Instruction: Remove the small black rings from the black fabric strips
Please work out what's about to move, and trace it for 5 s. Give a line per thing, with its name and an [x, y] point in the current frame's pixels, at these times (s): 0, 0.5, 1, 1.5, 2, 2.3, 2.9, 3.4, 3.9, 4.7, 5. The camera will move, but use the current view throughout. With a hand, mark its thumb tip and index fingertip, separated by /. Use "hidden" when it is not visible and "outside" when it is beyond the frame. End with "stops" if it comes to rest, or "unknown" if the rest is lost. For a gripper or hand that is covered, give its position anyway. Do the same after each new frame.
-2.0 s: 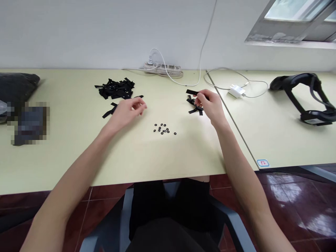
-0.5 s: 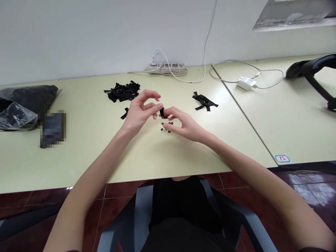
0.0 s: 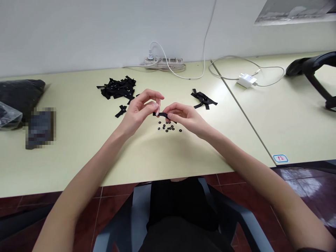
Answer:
black fabric strip: [163, 115] [168, 112] [167, 114] [170, 116] [171, 116] [170, 117] [171, 118] [168, 108] [165, 106] [167, 116] [168, 118]
small black ring: hidden [168, 112] [167, 114] [170, 116] [171, 116] [170, 117] [171, 118] [166, 108] [163, 106] [167, 116] [168, 118]
left hand: [162, 104]/[162, 103] [169, 113]/[168, 116] [169, 116]/[168, 120] [175, 116]/[171, 121] [174, 116]/[171, 121] [174, 117]/[170, 122] [174, 118]/[171, 123] [169, 110]/[164, 114] [167, 108]/[161, 112] [169, 117]/[167, 121] [168, 119]/[166, 124]
right hand: [166, 113]/[164, 115] [171, 111]/[170, 111] [163, 115]/[176, 121] [169, 109]/[177, 121] [171, 111]/[177, 121] [172, 113]/[178, 122] [171, 114]/[178, 124] [173, 104]/[178, 117] [175, 109]/[173, 111] [168, 115]/[170, 119] [167, 120]/[172, 122]

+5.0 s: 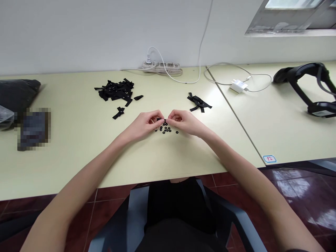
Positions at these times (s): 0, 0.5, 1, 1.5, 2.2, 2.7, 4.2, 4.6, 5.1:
black fabric strip: [165, 120] [166, 118] [207, 87] hidden hidden hidden hidden hidden hidden
black fabric strip: [139, 97] [139, 97] [139, 97] [139, 97] [139, 97] [145, 99] [159, 105] [164, 105] [167, 109]
left hand: [166, 121]/[163, 126] [165, 119]/[161, 123] [135, 102]/[135, 104] [134, 106]/[139, 102] [140, 106]/[143, 99] [144, 101]/[147, 98] [161, 109]/[154, 104] [167, 115]/[163, 104] [168, 113]/[168, 106]
right hand: [164, 122]/[170, 124] [169, 117]/[171, 120] [209, 91]/[209, 91] [200, 96]/[196, 95] [185, 105]/[180, 104] [179, 107]/[175, 108] [164, 117]/[165, 123] [165, 116]/[170, 120] [167, 114]/[168, 115]

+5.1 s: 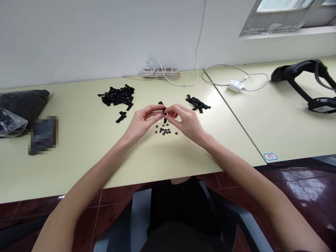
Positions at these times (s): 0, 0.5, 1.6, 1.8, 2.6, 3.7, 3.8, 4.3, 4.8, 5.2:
black fabric strip: [164, 111] [164, 110] [165, 115] [163, 114] [166, 120] [161, 113] [161, 113] [161, 113] stops
left hand: [166, 115]/[167, 109] [167, 119]/[167, 109] [167, 117]/[166, 119] [167, 115]/[165, 118] [171, 119]/[166, 126] [164, 113]/[162, 118] [164, 113]/[162, 118] [165, 114]/[163, 119] stops
right hand: [166, 116]/[166, 117] [163, 118]/[168, 116] [163, 118]/[168, 116] [165, 113]/[169, 116] [166, 115]/[175, 124] [165, 120]/[172, 127] [165, 122]/[171, 128] [166, 122]/[165, 126] [168, 121]/[165, 126] [165, 119]/[166, 114]

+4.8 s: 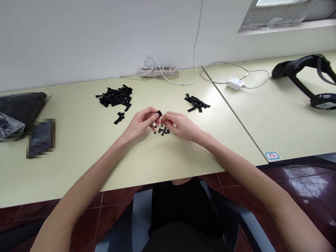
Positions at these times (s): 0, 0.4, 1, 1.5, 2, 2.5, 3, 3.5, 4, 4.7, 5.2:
black fabric strip: [159, 113] [160, 115] [163, 115] [161, 116] [173, 105] [205, 91] hidden hidden hidden hidden hidden
black fabric strip: hidden hidden hidden hidden hidden hidden hidden [128, 106] [140, 106] [166, 113] [165, 112]
small black ring: hidden [160, 115] [162, 114] [164, 137] stops
left hand: [163, 114]/[160, 120] [164, 115]/[162, 121] [162, 114]/[159, 124] [161, 114]/[155, 124] [184, 156]/[184, 148] [173, 136]/[175, 127] [128, 110]/[126, 107] [125, 108]/[126, 110] [134, 104]/[134, 108] [161, 110]/[156, 116] [161, 112]/[159, 114]
right hand: [166, 121]/[163, 126] [163, 119]/[164, 114] [167, 116]/[165, 117] [167, 117]/[166, 120] [176, 106]/[177, 108] [207, 92]/[206, 92] [195, 98]/[191, 96] [179, 108]/[174, 109] [171, 112]/[169, 114] [164, 115]/[164, 118] [166, 112]/[165, 119]

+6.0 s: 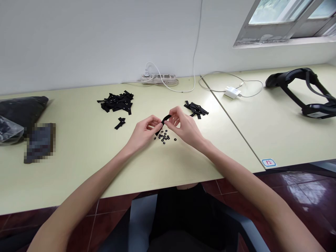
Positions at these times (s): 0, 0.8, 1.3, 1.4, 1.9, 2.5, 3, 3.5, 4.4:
black fabric strip: [163, 122] [161, 123] [163, 128] [163, 127] [166, 131] [167, 130] [167, 127] [163, 121] [165, 129]
small black ring: hidden hidden hidden hidden hidden [167, 128] [167, 124] [161, 121] [165, 128]
left hand: [165, 124]/[162, 126] [162, 124]/[162, 129] [164, 125]/[164, 132] [164, 125]/[164, 133] [169, 127]/[165, 134] [169, 129]/[166, 133] [170, 125]/[165, 130] [163, 123]/[162, 125] [168, 130]/[163, 134]
right hand: [166, 122]/[170, 122] [161, 126]/[167, 130] [163, 126]/[172, 132] [163, 126]/[172, 133] [166, 125]/[175, 133] [165, 125]/[176, 133] [164, 120]/[175, 130] [170, 121]/[173, 128] [164, 130]/[170, 134]

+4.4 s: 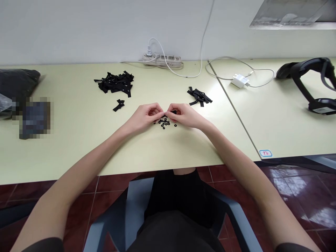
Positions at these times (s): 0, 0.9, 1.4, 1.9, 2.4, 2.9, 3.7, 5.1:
black fabric strip: [165, 113] [182, 90] hidden hidden hidden hidden hidden hidden
black fabric strip: [121, 102] [121, 102] [121, 102] [118, 94] [149, 98] [162, 104] [159, 103] [164, 104]
small black ring: [165, 113] [173, 113] [173, 113] [173, 113] hidden hidden hidden hidden
left hand: [168, 114]/[163, 118] [148, 100]/[147, 99] [121, 99]/[121, 98] [123, 100]/[124, 96] [156, 103]/[151, 97] [165, 105]/[158, 103] [164, 103]/[156, 107] [165, 108]/[161, 110]
right hand: [164, 114]/[170, 119] [188, 85]/[189, 91] [204, 85]/[203, 85] [195, 90]/[190, 90] [166, 107]/[163, 109] [161, 107]/[163, 110] [161, 107]/[162, 110] [170, 102]/[172, 102]

